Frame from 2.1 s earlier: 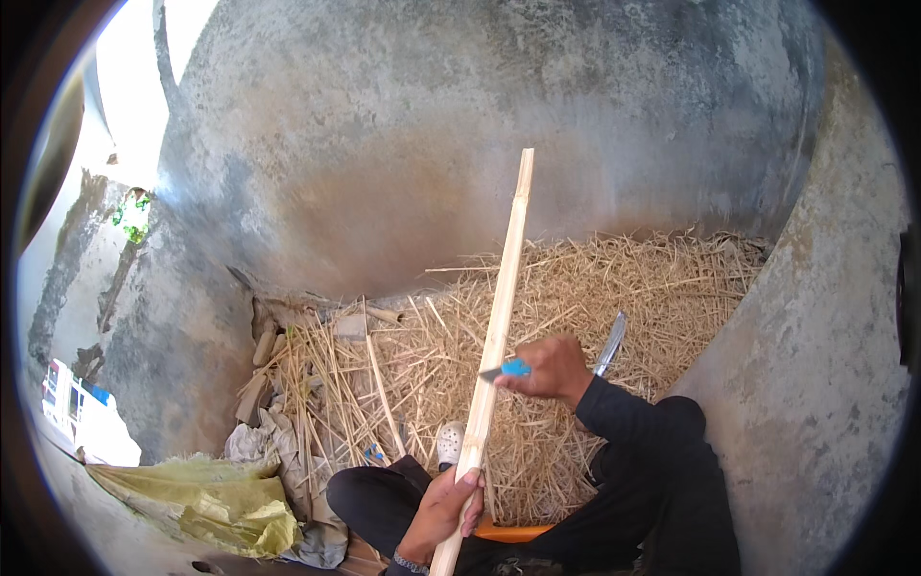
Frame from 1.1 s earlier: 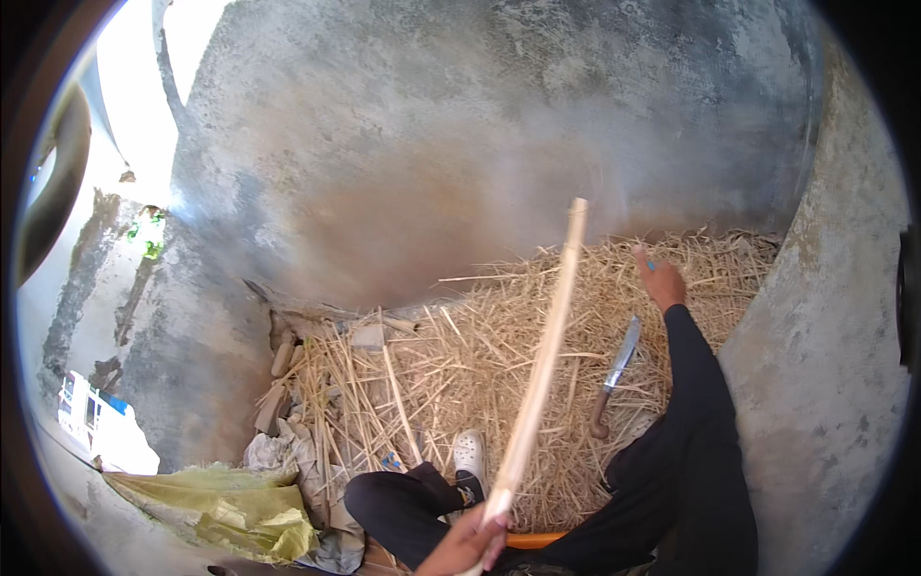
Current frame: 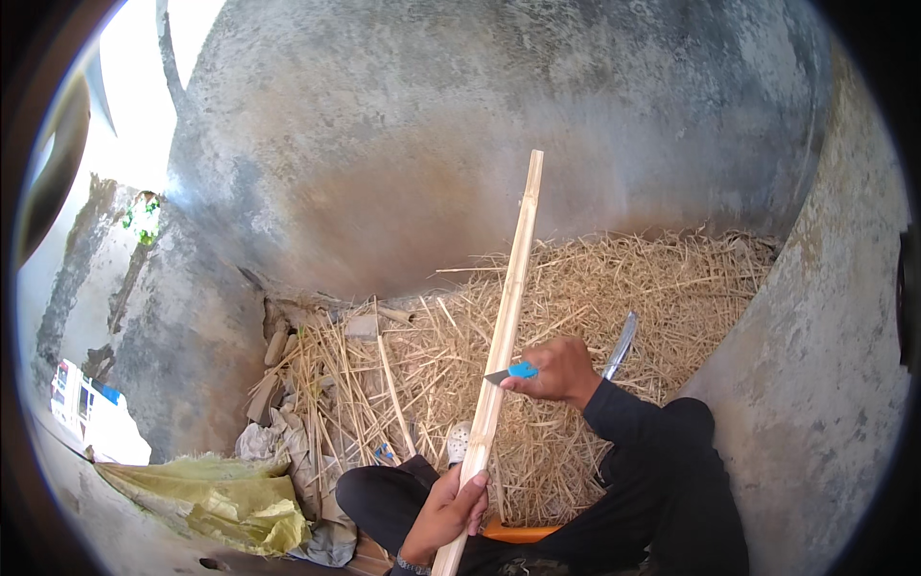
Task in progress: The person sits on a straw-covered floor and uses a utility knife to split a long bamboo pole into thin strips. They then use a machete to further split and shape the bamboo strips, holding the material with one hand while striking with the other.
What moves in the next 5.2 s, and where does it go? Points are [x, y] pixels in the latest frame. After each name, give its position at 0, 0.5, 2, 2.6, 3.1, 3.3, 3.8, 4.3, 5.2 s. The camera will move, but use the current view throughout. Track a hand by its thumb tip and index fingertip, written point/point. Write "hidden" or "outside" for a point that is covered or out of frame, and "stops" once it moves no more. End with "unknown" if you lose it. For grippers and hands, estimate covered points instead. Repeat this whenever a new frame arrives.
long bamboo strip: [499, 360] [545, 382] [578, 369] [545, 370] [560, 369] [561, 366] [563, 366] [563, 363] [545, 372]
blue utility knife: [522, 372] [602, 267] [651, 253] [590, 289] [603, 282] [603, 281] [605, 282] [608, 281] [597, 288]
left hand: [484, 472]/[488, 484] [510, 507]/[512, 516] [525, 528]/[530, 520] outside/[464, 514] outside outside outside outside [511, 481]/[522, 455]
right hand: [506, 379]/[543, 364] [583, 263]/[610, 280] [634, 233]/[643, 266] [571, 276]/[580, 293] [589, 265]/[594, 285] [590, 264]/[593, 284] [592, 264]/[593, 284] [594, 262]/[598, 284] [575, 277]/[584, 299]

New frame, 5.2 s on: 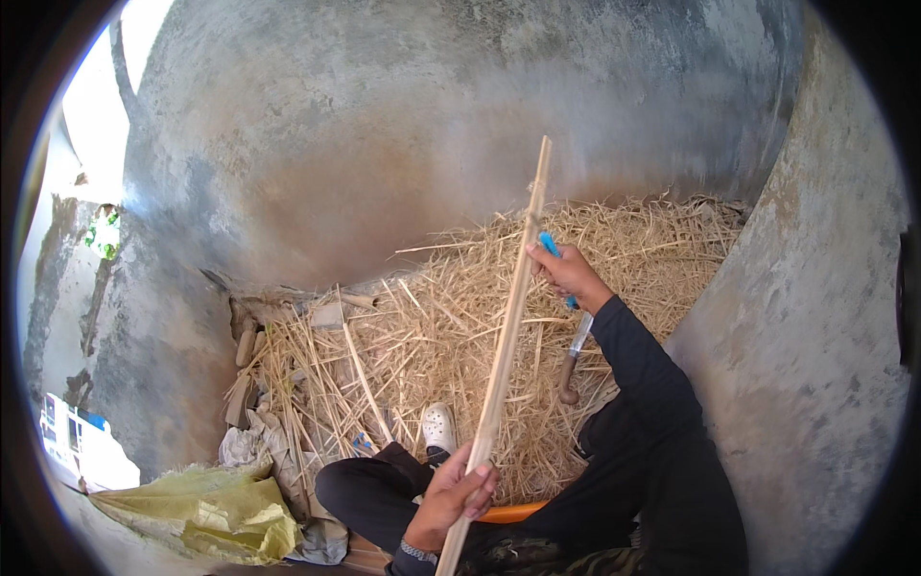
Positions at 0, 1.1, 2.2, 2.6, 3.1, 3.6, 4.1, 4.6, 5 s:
long bamboo strip: [507, 350] [461, 349] [488, 364] [491, 358] [456, 363] [450, 364] [451, 377] [456, 371] [472, 377]
blue utility knife: [555, 259] [478, 362] [535, 246] [570, 231] [486, 330] [477, 369] [475, 361] [495, 311] [514, 287]
left hand: [484, 466]/[492, 438] [454, 451]/[461, 426] [479, 487]/[486, 457] [479, 483]/[479, 448] [456, 459]/[445, 427] [453, 454]/[438, 422] [454, 469]/[437, 435] [459, 467]/[444, 435] [466, 497]/[448, 458]
right hand: [531, 250]/[542, 272] [458, 390]/[497, 359] [518, 249]/[553, 256] [542, 228]/[576, 256] [465, 347]/[509, 335] [456, 388]/[498, 374] [456, 379]/[495, 367] [476, 321]/[516, 313] [492, 291]/[521, 298]

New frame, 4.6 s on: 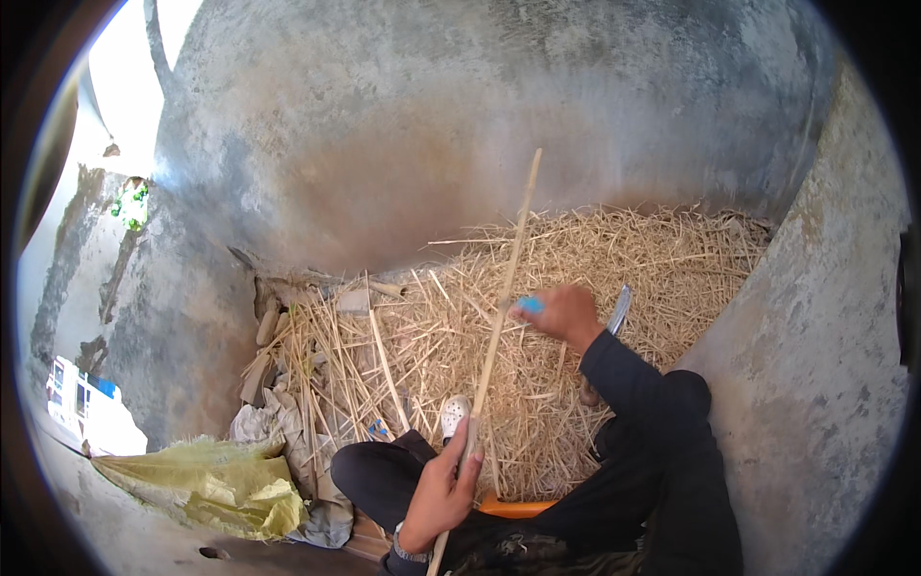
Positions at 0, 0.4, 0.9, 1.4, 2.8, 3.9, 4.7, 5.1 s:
long bamboo strip: [489, 360] [505, 367] [481, 356] [490, 357] [490, 359] [502, 350] [495, 347] [511, 352]
blue utility knife: [531, 305] [551, 284] [531, 318] [506, 357] [542, 284] [556, 288] [510, 356] [549, 284]
left hand: [483, 455]/[470, 423] [487, 486]/[473, 446] [454, 453]/[472, 439] [469, 453]/[474, 426] [476, 472]/[466, 438] [471, 462]/[484, 432] [468, 461]/[470, 427] [480, 469]/[480, 435]
right hand: [512, 313]/[550, 310] [529, 286]/[556, 296] [541, 285]/[575, 313] [489, 364]/[528, 357] [514, 301]/[545, 314] [530, 288]/[563, 307] [492, 359]/[532, 345] [519, 306]/[553, 312]

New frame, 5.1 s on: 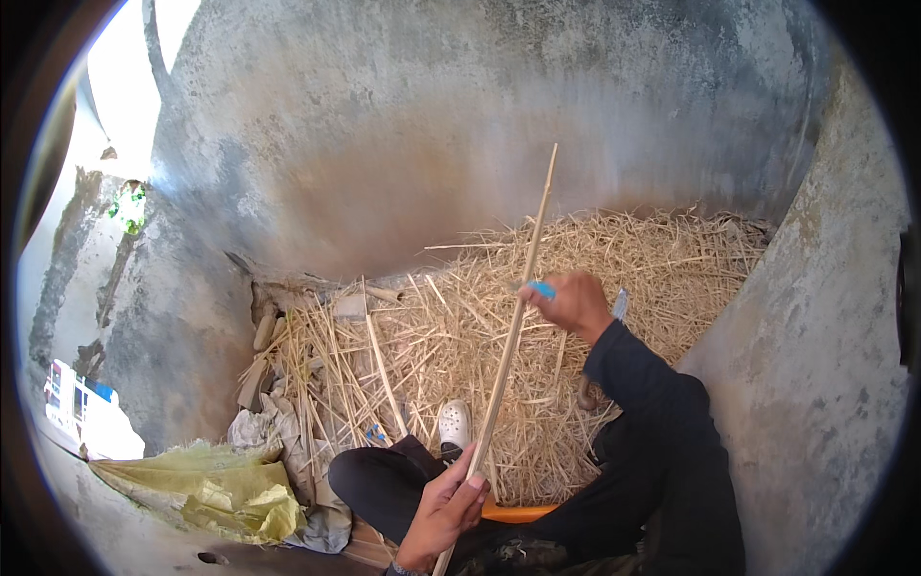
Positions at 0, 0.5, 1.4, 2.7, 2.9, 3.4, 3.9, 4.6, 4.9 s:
long bamboo strip: [507, 359] [508, 359] [477, 355] [474, 366] [479, 371] [479, 371] [538, 365] [488, 362] [489, 361]
blue utility knife: [544, 289] [552, 272] [522, 338] [499, 377] [526, 319] [511, 355] [612, 235] [502, 378] [510, 358]
left hand: [477, 476]/[476, 441] [481, 486]/[478, 451] [463, 473]/[466, 434] [467, 479]/[452, 438] [467, 485]/[452, 445] [466, 493]/[454, 454] [491, 516]/[484, 477] [462, 480]/[467, 445] [467, 483]/[464, 447]
right hand: [514, 312]/[549, 317] [526, 286]/[560, 296] [509, 342]/[538, 337] [488, 377]/[527, 368] [500, 338]/[538, 343] [495, 348]/[532, 347] [592, 222]/[611, 253] [487, 381]/[525, 369] [494, 361]/[533, 358]

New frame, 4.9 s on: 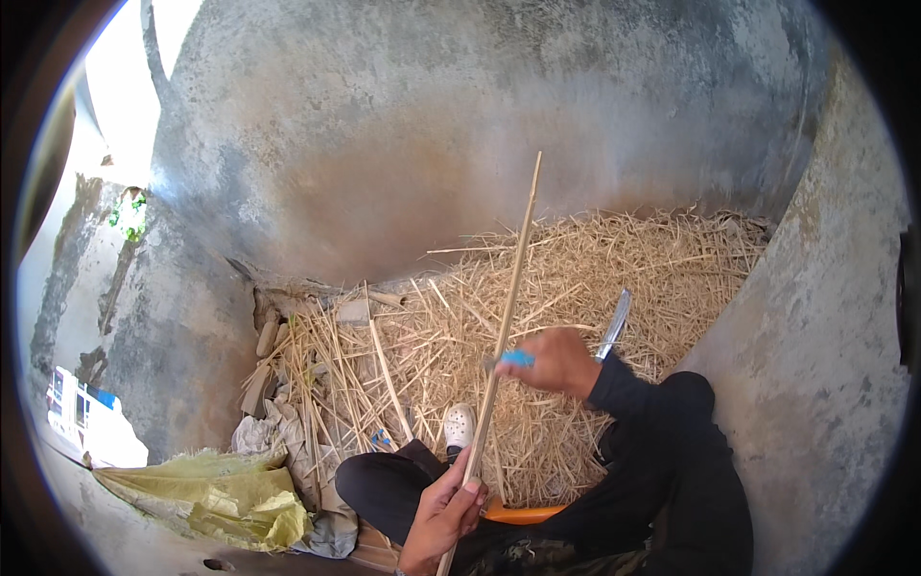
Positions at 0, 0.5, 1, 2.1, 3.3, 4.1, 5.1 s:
long bamboo strip: [498, 361] [502, 364] [552, 352] [501, 361] [555, 358] [496, 362] [525, 366]
blue utility knife: [518, 359] [518, 367] [625, 225] [525, 332] [625, 225] [513, 358] [573, 252]
left hand: [479, 483]/[474, 448] [490, 493]/[477, 454] [499, 508]/[499, 473] [477, 485]/[478, 446] [500, 511]/[502, 474] [469, 491]/[479, 450] [494, 514]/[499, 468]
right hand: [503, 361]/[541, 358] [504, 363]/[540, 354] [603, 211]/[625, 247] [502, 355]/[535, 349] [604, 216]/[628, 248] [496, 368]/[530, 356] [560, 251]/[590, 262]

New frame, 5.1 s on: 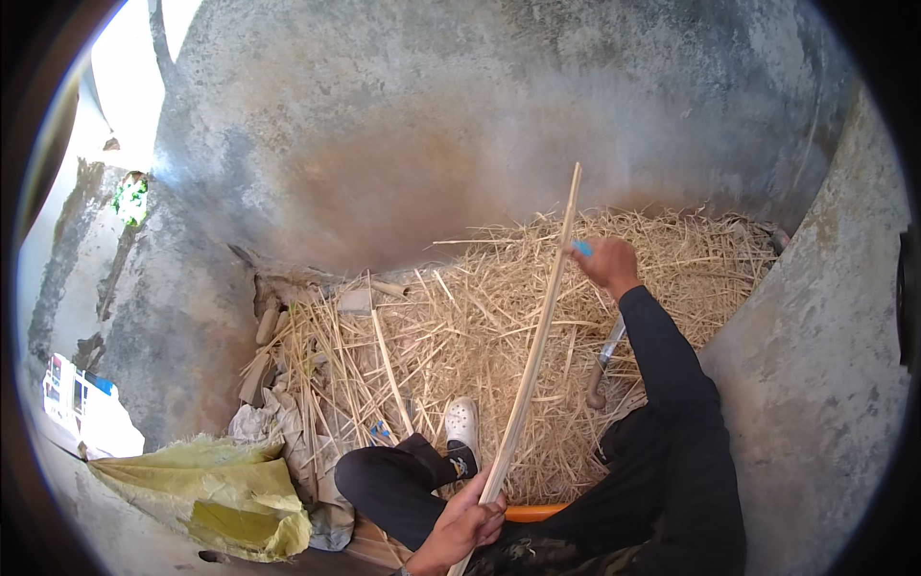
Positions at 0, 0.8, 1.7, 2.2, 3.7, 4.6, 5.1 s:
long bamboo strip: [534, 363] [546, 371] [552, 342] [612, 374] [503, 356] [511, 345] [513, 352]
blue utility knife: [583, 248] [609, 253] [609, 220] hidden [542, 337] [543, 344] [554, 311]
left hand: [499, 514]/[504, 466] [495, 518]/[500, 474] [489, 538]/[499, 487] [505, 569]/[516, 518] [475, 455]/[494, 470] [482, 456]/[501, 471] [482, 477]/[497, 490]
right hand: [571, 247]/[599, 259] [595, 250]/[622, 262] [589, 213]/[607, 234] [657, 223]/[665, 246] [516, 367]/[557, 356] [527, 340]/[566, 328] [535, 322]/[567, 326]

